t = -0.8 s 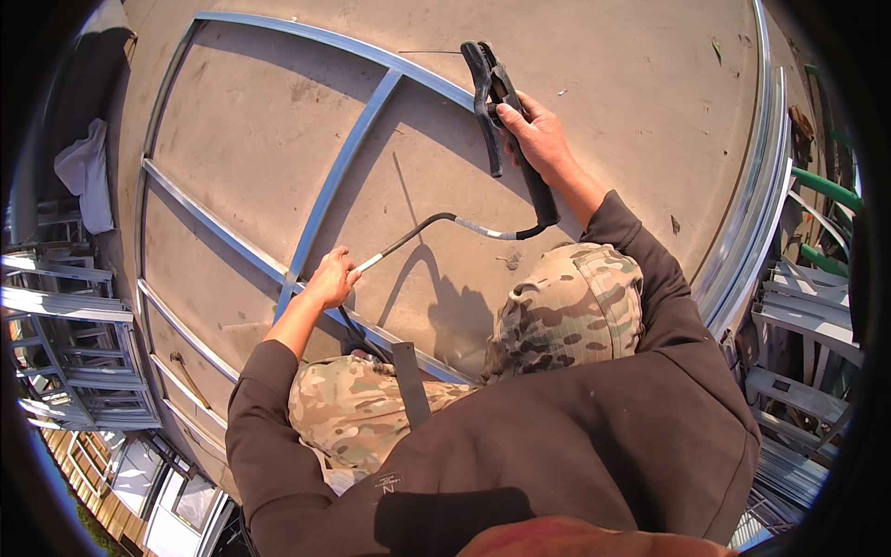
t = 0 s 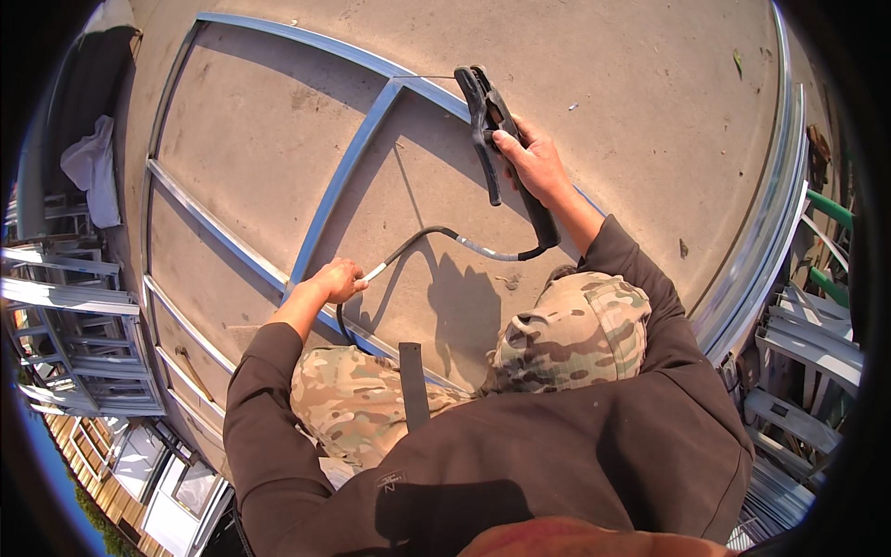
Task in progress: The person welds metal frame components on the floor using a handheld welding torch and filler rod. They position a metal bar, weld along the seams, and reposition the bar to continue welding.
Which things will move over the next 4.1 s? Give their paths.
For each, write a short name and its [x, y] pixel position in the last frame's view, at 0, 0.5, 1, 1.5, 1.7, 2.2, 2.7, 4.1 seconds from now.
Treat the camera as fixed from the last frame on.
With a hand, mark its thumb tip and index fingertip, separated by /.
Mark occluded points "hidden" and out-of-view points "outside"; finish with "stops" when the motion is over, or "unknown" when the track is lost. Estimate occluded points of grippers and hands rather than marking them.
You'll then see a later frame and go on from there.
black electrode holder with welding rod: [503, 143] [501, 143] [514, 151] [512, 150] [512, 149] [510, 147] [509, 145] [351, 254]
black welding cable with white tape: [429, 230] [431, 231] [440, 244] [441, 244] [441, 244] [440, 242] [440, 242] [397, 382]
left hand: [364, 285]/[358, 282] [367, 287]/[361, 283] [367, 300]/[364, 298] [368, 301]/[366, 300] [368, 302]/[366, 301] [369, 303]/[368, 301] [369, 303]/[367, 302] [387, 425]/[393, 421]
right hand: [495, 136]/[493, 125] [495, 135]/[493, 127] [508, 144]/[504, 133] [508, 145]/[504, 136] [508, 143]/[503, 133] [504, 138]/[501, 127] [506, 136]/[501, 124] [338, 263]/[336, 239]

